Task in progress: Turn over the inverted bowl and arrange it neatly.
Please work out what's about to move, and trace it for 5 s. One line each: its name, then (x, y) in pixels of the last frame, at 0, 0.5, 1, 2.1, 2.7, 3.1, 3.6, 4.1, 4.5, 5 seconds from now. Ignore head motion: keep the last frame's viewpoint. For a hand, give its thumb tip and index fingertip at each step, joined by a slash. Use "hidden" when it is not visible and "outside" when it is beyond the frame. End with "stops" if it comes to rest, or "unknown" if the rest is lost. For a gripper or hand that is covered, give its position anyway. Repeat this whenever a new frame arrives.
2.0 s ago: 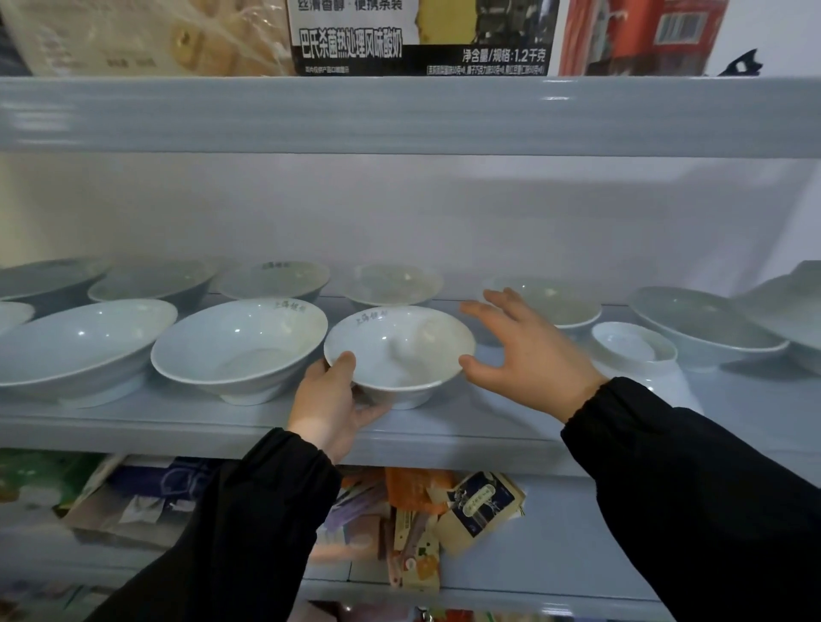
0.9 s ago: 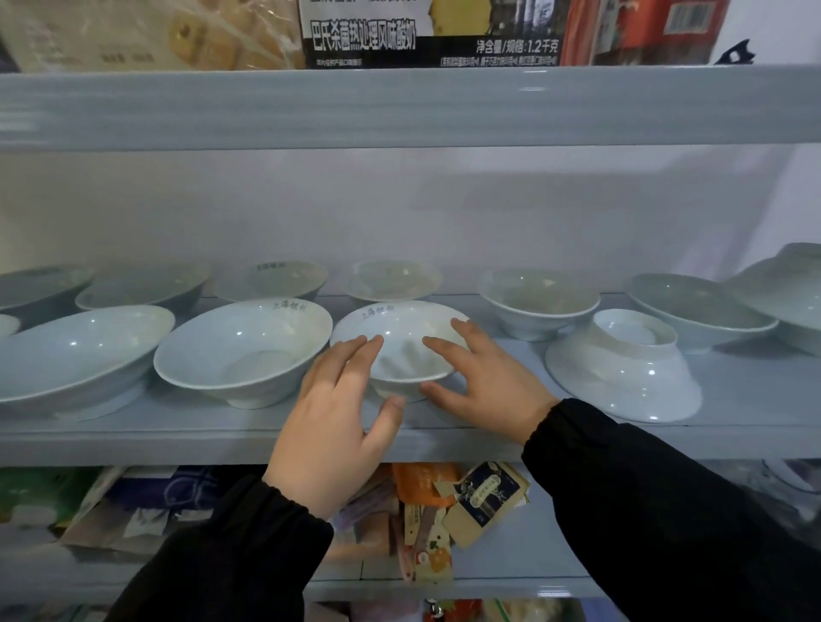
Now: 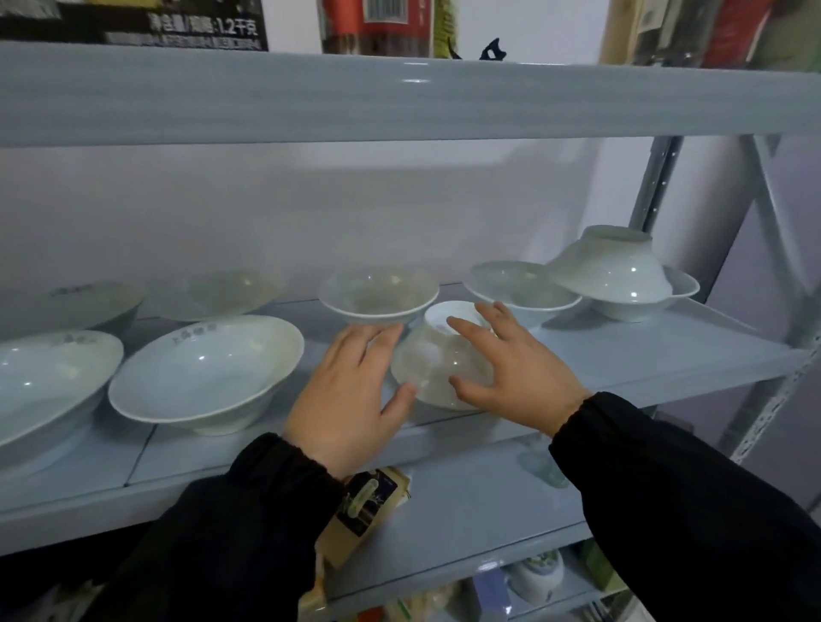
white bowl with rim lettering: (445, 355) (445, 355) (445, 355) (439, 381) (421, 318) (388, 343) stops
white ceramic bowl: (378, 296) (382, 293) (363, 282) stops
left hand: (410, 378)/(398, 321) (393, 356)/(399, 306) (384, 347)/(382, 296) (389, 400)/(364, 341) (316, 410)/(298, 340) (304, 421)/(288, 349) (317, 433)/(301, 359) (370, 403)/(357, 335) (485, 403)/(467, 335) (599, 380)/(571, 326)
right hand: (452, 378)/(451, 316) (485, 375)/(470, 316) (470, 375)/(461, 319) (458, 455)/(419, 375) (431, 335)/(432, 271) (432, 351)/(445, 302) (427, 343)/(434, 315) (455, 379)/(459, 312) (555, 391)/(557, 326) (646, 358)/(639, 297)

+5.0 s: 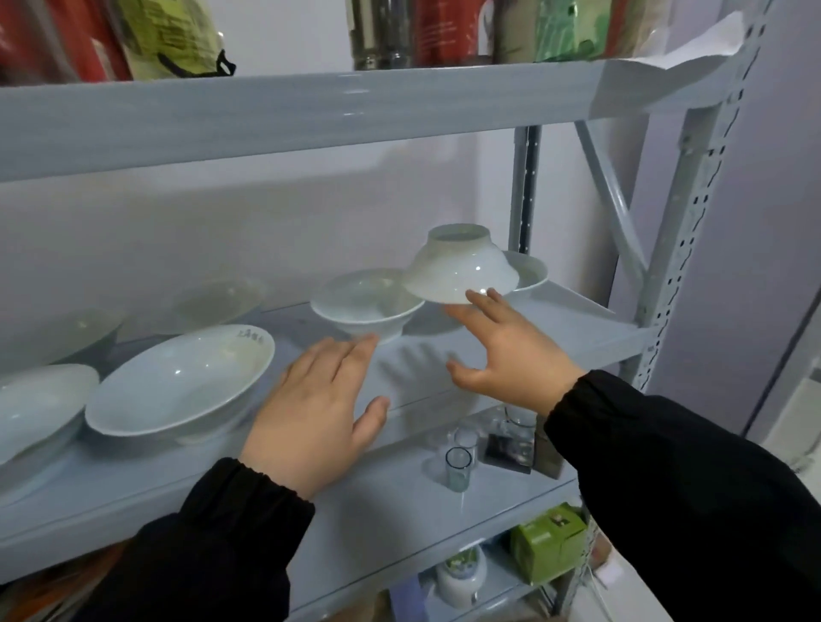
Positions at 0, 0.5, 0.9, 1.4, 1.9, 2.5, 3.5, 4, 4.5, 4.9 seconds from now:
plain white bowl: (459, 265) (455, 263) (451, 264) (455, 236) (477, 215) (463, 225) (356, 351) (354, 346) (361, 338) (361, 338)
white ceramic bowl: (367, 303) (367, 303) (367, 303) (367, 297) (357, 295) (322, 285) stops
white ceramic bowl: (523, 273) (523, 273) (523, 273) (523, 273) (523, 273) (523, 273) (523, 273) (523, 273) (523, 273) (488, 280)
left hand: (378, 397)/(363, 341) (396, 387)/(379, 336) (374, 383)/(364, 334) (398, 366)/(394, 313) (400, 354)/(385, 303) (376, 325)/(352, 282) (263, 322)/(237, 282) (297, 331)/(273, 295) (416, 316)/(393, 284) (460, 318)/(433, 290)
right hand: (449, 363)/(446, 301) (459, 318)/(440, 251) (461, 303)/(433, 250) (474, 292)/(452, 231) (493, 274)/(488, 206) (470, 283)/(476, 213) (407, 347)/(402, 306) (401, 328)/(408, 297) (472, 305)/(476, 249) (519, 300)/(509, 292)

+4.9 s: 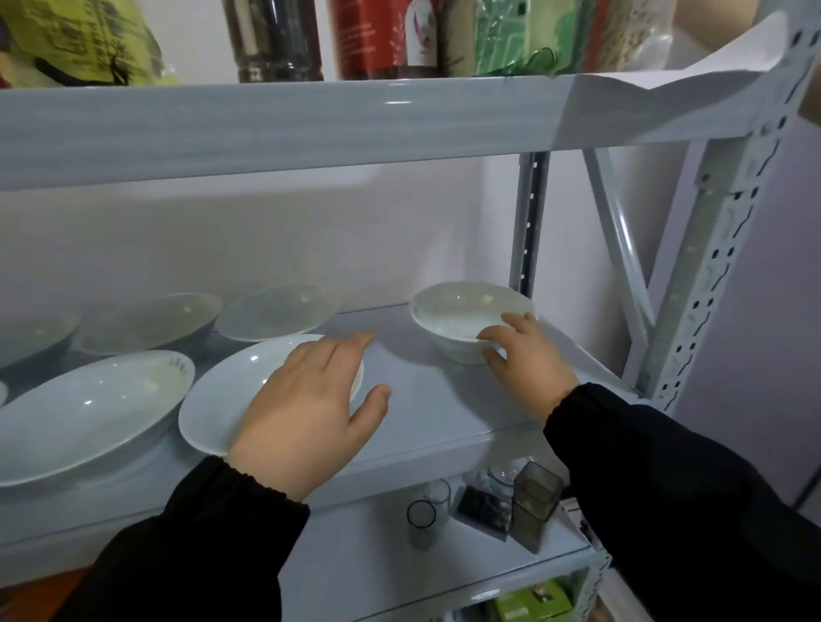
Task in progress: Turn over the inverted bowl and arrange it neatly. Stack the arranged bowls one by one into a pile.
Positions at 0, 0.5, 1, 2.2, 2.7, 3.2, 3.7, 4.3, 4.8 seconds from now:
white ceramic bowl: (470, 318) (413, 322) (406, 310) (406, 310) hidden hidden hidden hidden hidden
left hand: (379, 385)/(362, 343) (336, 389)/(319, 346) (315, 385)/(289, 314) outside unknown
right hand: (490, 351)/(481, 339) (434, 351)/(431, 348) (391, 356)/(390, 300) outside outside outside outside unknown

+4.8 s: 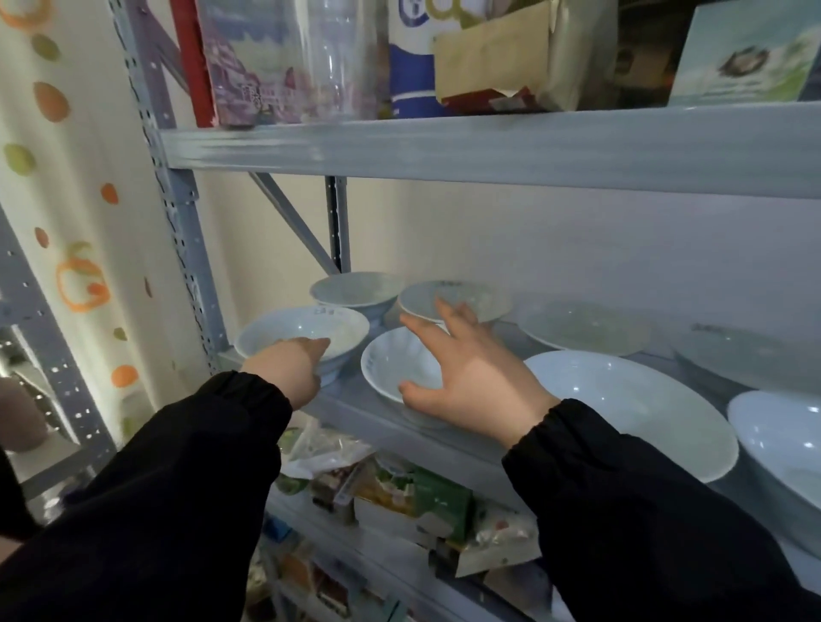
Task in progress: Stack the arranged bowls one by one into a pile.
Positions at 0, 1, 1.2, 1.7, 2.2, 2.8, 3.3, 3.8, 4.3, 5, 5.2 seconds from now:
white bowl with rim lettering: (303, 337) (332, 242) (353, 241) (352, 282) stops
white bowl with rim lettering: (408, 365) (408, 365) (408, 365) (408, 365) (408, 365) (433, 367) (436, 361) (470, 274) (447, 295) stops
left hand: (311, 373)/(322, 337) (321, 270)/(343, 255) (340, 269)/(369, 251) (350, 296)/(361, 286) (364, 310)/(360, 297) (376, 340)/(375, 313) (355, 345)/(352, 321) (355, 351)/(357, 329) (343, 372)/(347, 348) (465, 372)/(464, 351) (532, 381)/(526, 362)
right hand: (402, 378)/(403, 310) (411, 377)/(416, 309) (415, 377)/(421, 309) (413, 375)/(422, 308) (409, 374)/(421, 308) (410, 405)/(416, 367) (433, 398)/(442, 412) (465, 299)/(472, 308) (461, 317)/(461, 328) (570, 343)/(566, 284) (656, 380)/(657, 311)

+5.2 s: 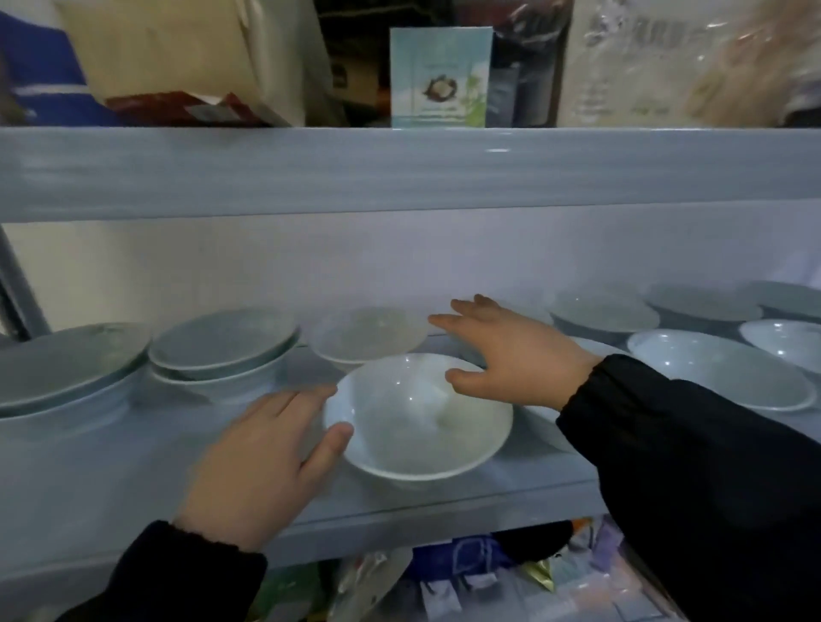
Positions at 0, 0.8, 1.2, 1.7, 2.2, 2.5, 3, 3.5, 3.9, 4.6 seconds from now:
white ceramic bowl: (418, 418) (418, 418) (414, 416) (319, 350) (67, 303) (44, 330) (53, 351) stops
left hand: (346, 424)/(334, 399) (487, 467)/(441, 423) (390, 507)/(415, 486) (261, 435)/(285, 424) outside/(24, 358) outside/(18, 367) (26, 384)/(31, 395) (55, 375)/(50, 367) (272, 425)/(274, 398) (257, 430)/(258, 416)
right hand: (447, 373)/(430, 310) (529, 419)/(503, 354) (525, 423)/(501, 353) (420, 382)/(412, 304) (215, 451)/(234, 368) (171, 474)/(193, 390) (177, 488)/(197, 416) (206, 477)/(225, 405) (355, 422)/(366, 374) (381, 426)/(373, 390)

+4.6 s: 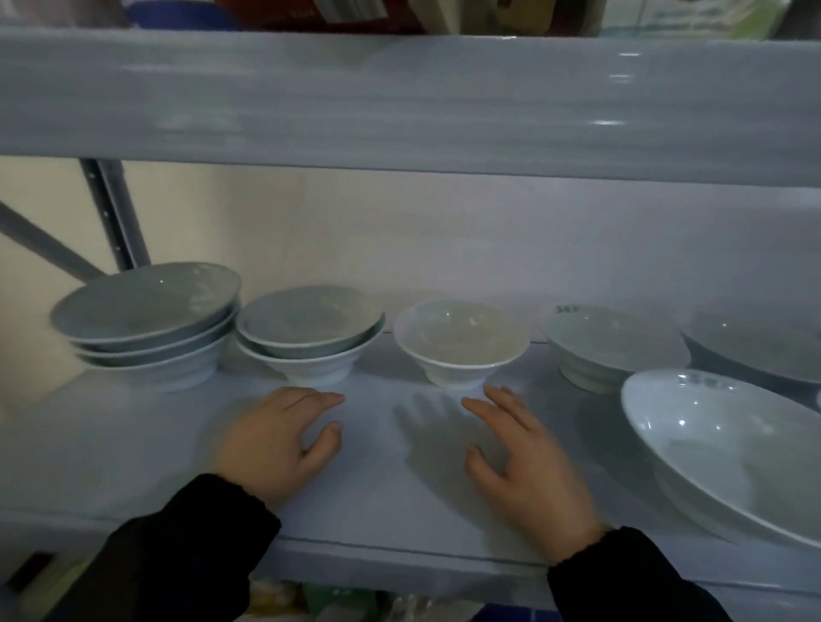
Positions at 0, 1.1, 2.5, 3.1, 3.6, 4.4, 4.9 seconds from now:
white ceramic bowl: (460, 340) (466, 342) (323, 303) (311, 301) stops
left hand: (332, 425)/(332, 406) (238, 431)/(246, 415) (232, 424)/(240, 415) (293, 406)/(298, 380) (493, 403)/(489, 363) (813, 477)/(756, 407) (768, 470)/(698, 408)
right hand: (471, 449)/(462, 402) (464, 391)/(463, 375) (309, 351)/(315, 333) (445, 423)/(462, 358) (616, 448)/(621, 360) outside outside

